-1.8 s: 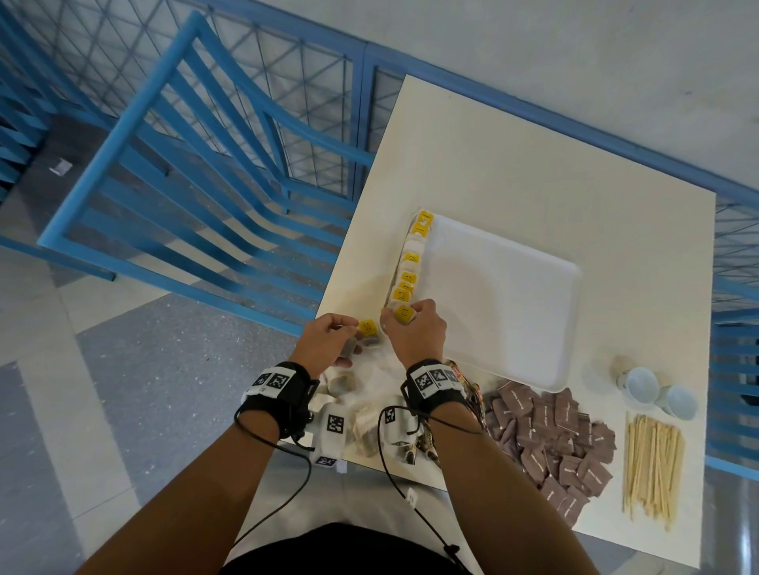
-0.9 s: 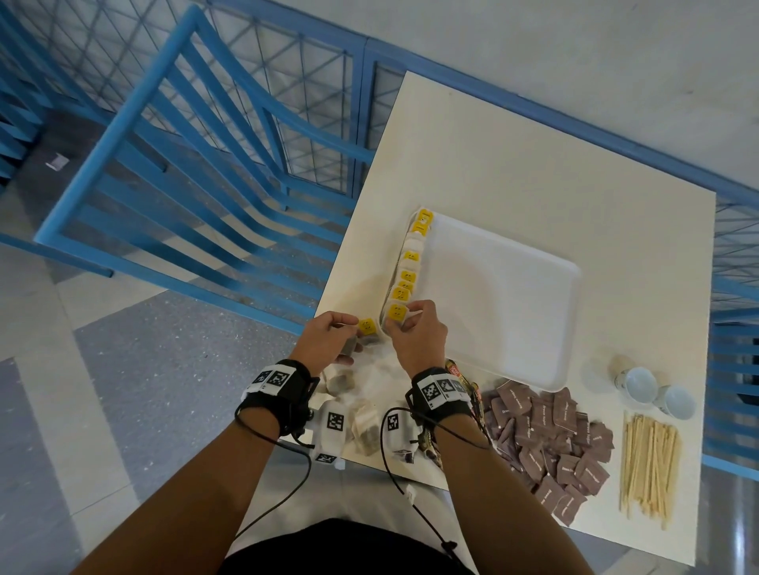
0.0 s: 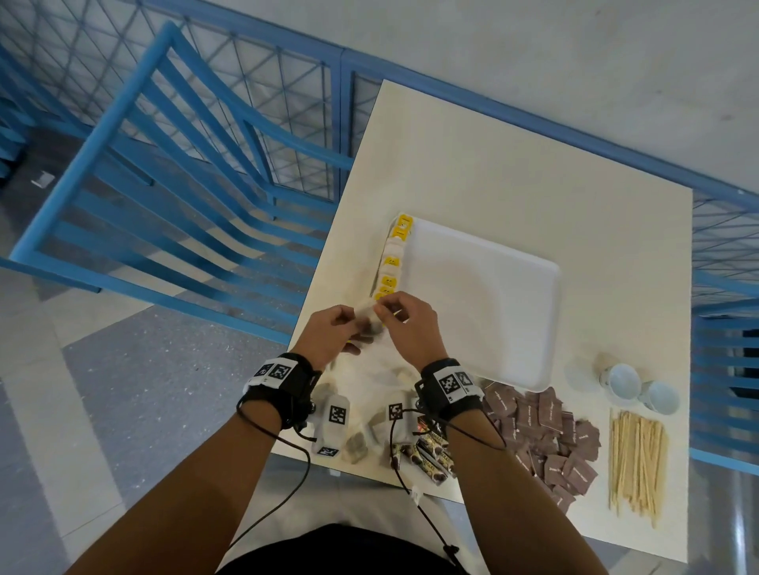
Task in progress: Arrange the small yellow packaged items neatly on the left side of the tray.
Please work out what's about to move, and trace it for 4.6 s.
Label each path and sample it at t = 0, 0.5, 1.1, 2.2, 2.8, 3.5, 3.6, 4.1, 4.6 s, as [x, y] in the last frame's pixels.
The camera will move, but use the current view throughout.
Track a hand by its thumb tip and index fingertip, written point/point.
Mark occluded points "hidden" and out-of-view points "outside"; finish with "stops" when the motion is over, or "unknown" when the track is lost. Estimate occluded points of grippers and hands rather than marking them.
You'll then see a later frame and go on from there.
white tea bag: [369, 318] [391, 298] [427, 246] [419, 234] stops
left hand: [364, 324]/[362, 323] [392, 307]/[387, 307] [380, 309]/[384, 307] [347, 316]/[354, 313] [308, 360]/[309, 349] [290, 396]/[283, 378] [290, 391]/[285, 381] [287, 387]/[294, 377] [285, 399]/[301, 399]
right hand: [380, 307]/[378, 307] [402, 306]/[406, 306] [440, 247]/[444, 247] [431, 252]/[428, 249] [369, 358]/[360, 353] [323, 404]/[328, 390] [325, 403]/[332, 393] [325, 401]/[334, 389] [343, 386]/[338, 379]

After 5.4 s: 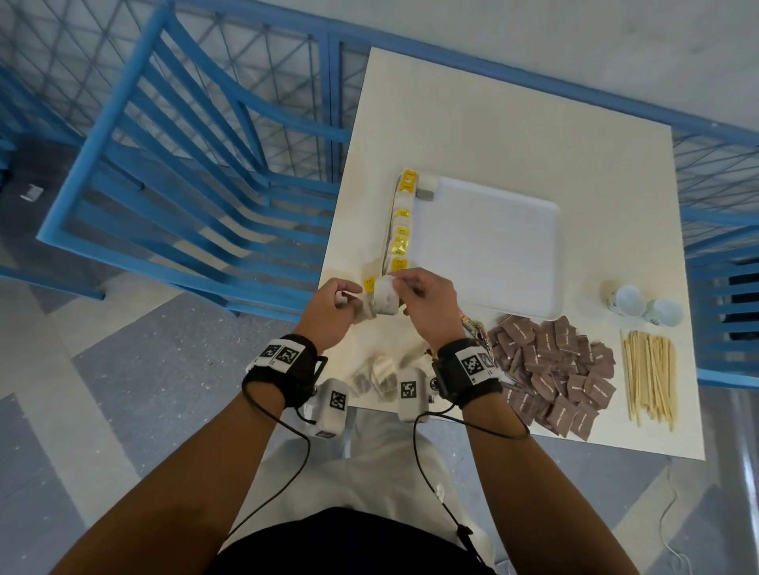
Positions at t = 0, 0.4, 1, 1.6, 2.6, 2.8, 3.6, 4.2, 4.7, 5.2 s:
white tea bag: [385, 296] [425, 259] [437, 190] [430, 185] [434, 173] [434, 173] [434, 173] [434, 173] [434, 173] hidden
white tea bag: hidden hidden hidden hidden [395, 226] [396, 226] [411, 214] [426, 195] stops
white tea bag: hidden hidden hidden hidden [366, 224] [373, 223] [369, 224] [360, 235] [364, 238] [369, 246]
left hand: [354, 302]/[360, 296] [412, 257]/[411, 267] [400, 240]/[399, 236] [386, 240]/[384, 236] [399, 229]/[387, 218] [408, 230]/[382, 213] [384, 222]/[382, 215] [371, 233]/[373, 228] [373, 237]/[372, 230] [370, 243]/[370, 228]
right hand: [398, 281]/[392, 276] [426, 244]/[418, 242] [436, 195]/[439, 195] [434, 187]/[439, 187] [410, 208]/[407, 206] [398, 223]/[395, 226] [416, 212]/[415, 214] [428, 196]/[428, 205] [434, 197]/[441, 198] [432, 192]/[436, 197]

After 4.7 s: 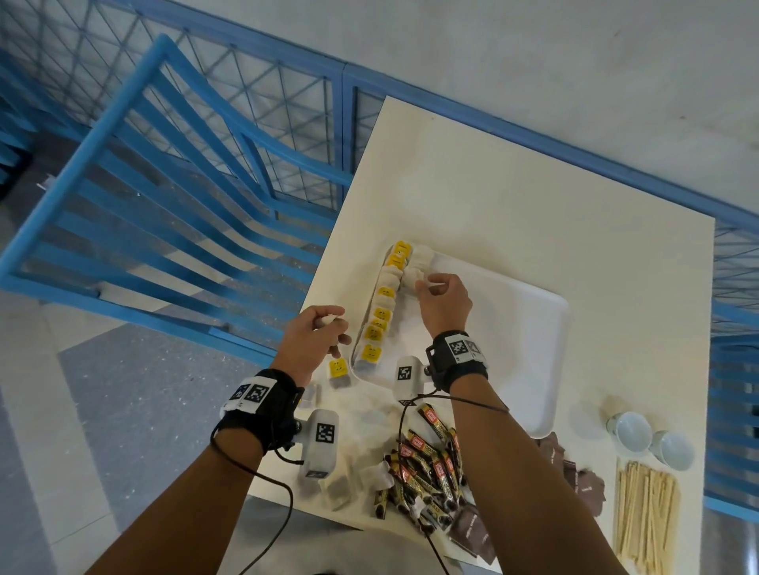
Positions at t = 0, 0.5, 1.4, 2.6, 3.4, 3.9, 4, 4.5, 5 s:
white tea bag: [332, 322] [337, 331] [368, 313] [409, 290] stops
white tea bag: hidden hidden hidden hidden hidden hidden hidden [365, 446] [351, 424]
left hand: [342, 325]/[343, 315] [337, 331]/[341, 312] [358, 319]/[358, 320] [333, 327]/[340, 326] [324, 438]/[323, 429] [312, 473]/[321, 454] [313, 469]/[320, 454] [316, 432]/[322, 424] [331, 414]/[339, 413]
right hand: [423, 280]/[431, 280] [421, 275]/[426, 278] [376, 304]/[377, 306] [416, 290]/[425, 286] [361, 433]/[353, 432] [363, 477]/[363, 468] [363, 469]/[363, 465] [370, 437]/[363, 432] [355, 428]/[353, 410]

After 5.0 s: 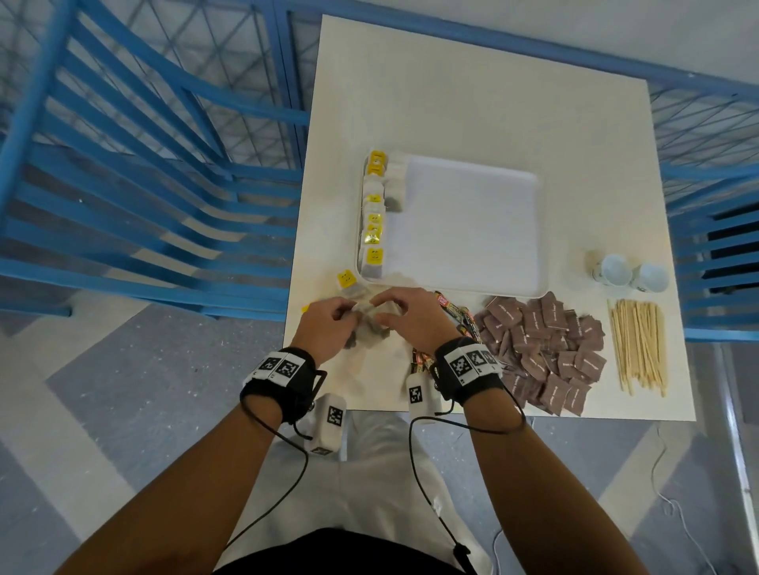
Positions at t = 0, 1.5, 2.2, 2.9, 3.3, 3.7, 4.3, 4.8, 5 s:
white tea bag: [375, 313] [403, 205] [398, 203] [399, 187] [399, 187] [399, 187] hidden hidden hidden
white tea bag: hidden [366, 234] [359, 240] [370, 233] [376, 222] [401, 211] [400, 204] [401, 193] [401, 193]
left hand: [353, 314]/[360, 313] [366, 242]/[366, 235] [357, 250]/[357, 246] [365, 228]/[364, 232] [369, 239]/[366, 244] [369, 242]/[363, 249] [363, 265]/[362, 246] [378, 244]/[358, 233] [374, 234]/[358, 236]
right hand: [378, 318]/[372, 304] [409, 206]/[411, 205] [401, 203]/[407, 200] [371, 222]/[374, 228] [378, 230]/[380, 228] [406, 216]/[409, 217] [401, 210]/[409, 205] [374, 230]/[372, 230] [371, 233]/[372, 233]

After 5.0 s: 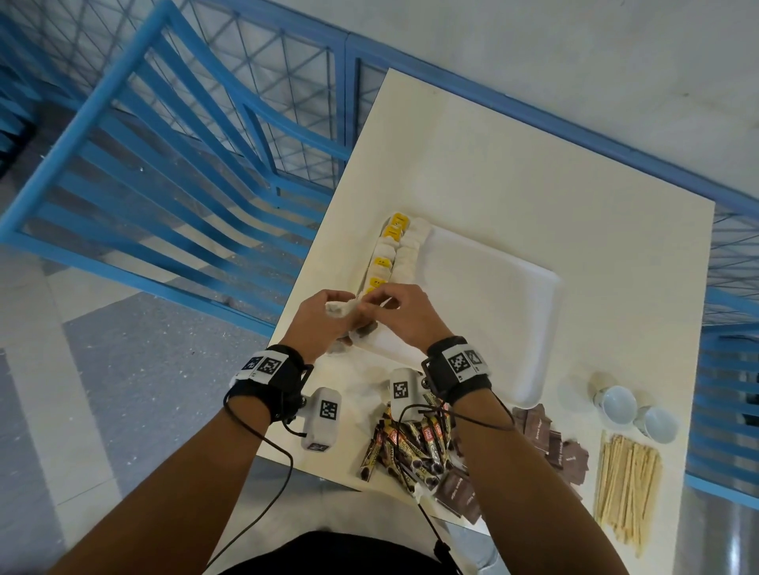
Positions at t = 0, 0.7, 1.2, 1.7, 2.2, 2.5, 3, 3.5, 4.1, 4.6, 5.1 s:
white tea bag: [357, 312] [368, 301] [400, 294] [399, 289] [399, 283] [399, 283] [399, 283] hidden hidden hidden hidden
white tea bag: [336, 309] [336, 314] [331, 319] [339, 317] [349, 313] [355, 306] [364, 304] [396, 299] stops
white tea bag: [384, 386] [384, 386] [384, 386] [384, 386] [384, 386] [384, 386] [384, 386] [384, 386] [384, 386] [379, 394] [300, 357]
left hand: [364, 306]/[351, 301] [364, 314]/[357, 318] [338, 329]/[347, 322] [346, 329]/[344, 313] [353, 310]/[353, 313] [353, 313]/[354, 314] [358, 314]/[357, 314] [339, 321]/[345, 320] [351, 342]/[355, 340] [388, 405]/[391, 387] [295, 358]/[304, 360]
right hand: [362, 304]/[364, 303] [372, 299]/[376, 296] [400, 295]/[406, 300] [398, 294]/[407, 294] [360, 304]/[360, 305] [368, 295]/[368, 294] [364, 312]/[371, 314] [396, 305]/[400, 310] [413, 331]/[408, 326] [421, 400]/[416, 393] [362, 364]/[355, 359]

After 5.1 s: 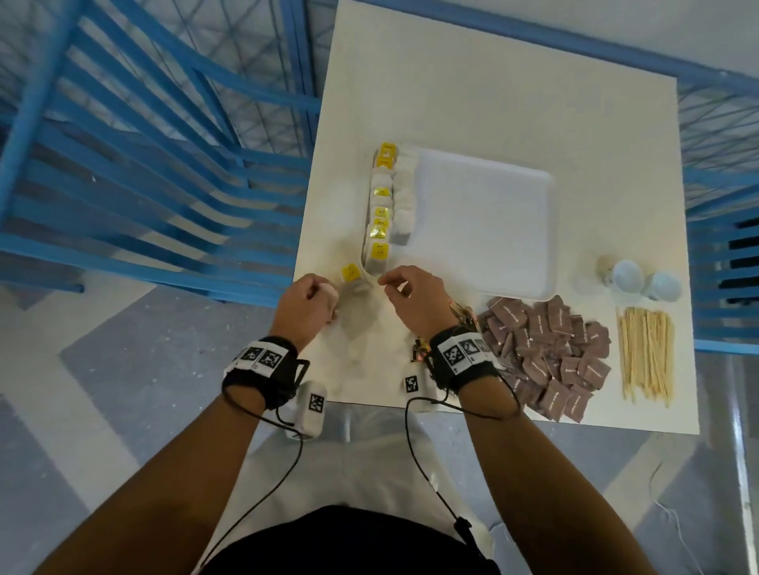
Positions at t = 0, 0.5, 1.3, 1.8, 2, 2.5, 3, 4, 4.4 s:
white tea bag: [328, 295] hidden hidden hidden hidden hidden [387, 259] [404, 237] [404, 238]
tea bag with yellow tag: [353, 276] [351, 282] [360, 313] [364, 312] [362, 318] [365, 290] [363, 264] [362, 277] [357, 278]
tea bag with yellow tag: [320, 305] [323, 308] [344, 307] [354, 299] [358, 296] [380, 255] [364, 237] [364, 249] [360, 251]
left hand: [323, 297]/[333, 295] [334, 310]/[325, 301] [333, 298]/[342, 292] [354, 293]/[359, 289] [349, 287]/[353, 289] [378, 260]/[377, 266] [357, 240]/[370, 241] [357, 250]/[363, 256] [353, 250]/[362, 252]
right hand: [390, 287]/[381, 284] [357, 286]/[356, 271] [366, 318]/[368, 300] [362, 328]/[368, 307] [368, 319]/[367, 313] [389, 255]/[395, 252] [362, 274]/[373, 252] [412, 238]/[413, 236] [411, 238]/[412, 239]

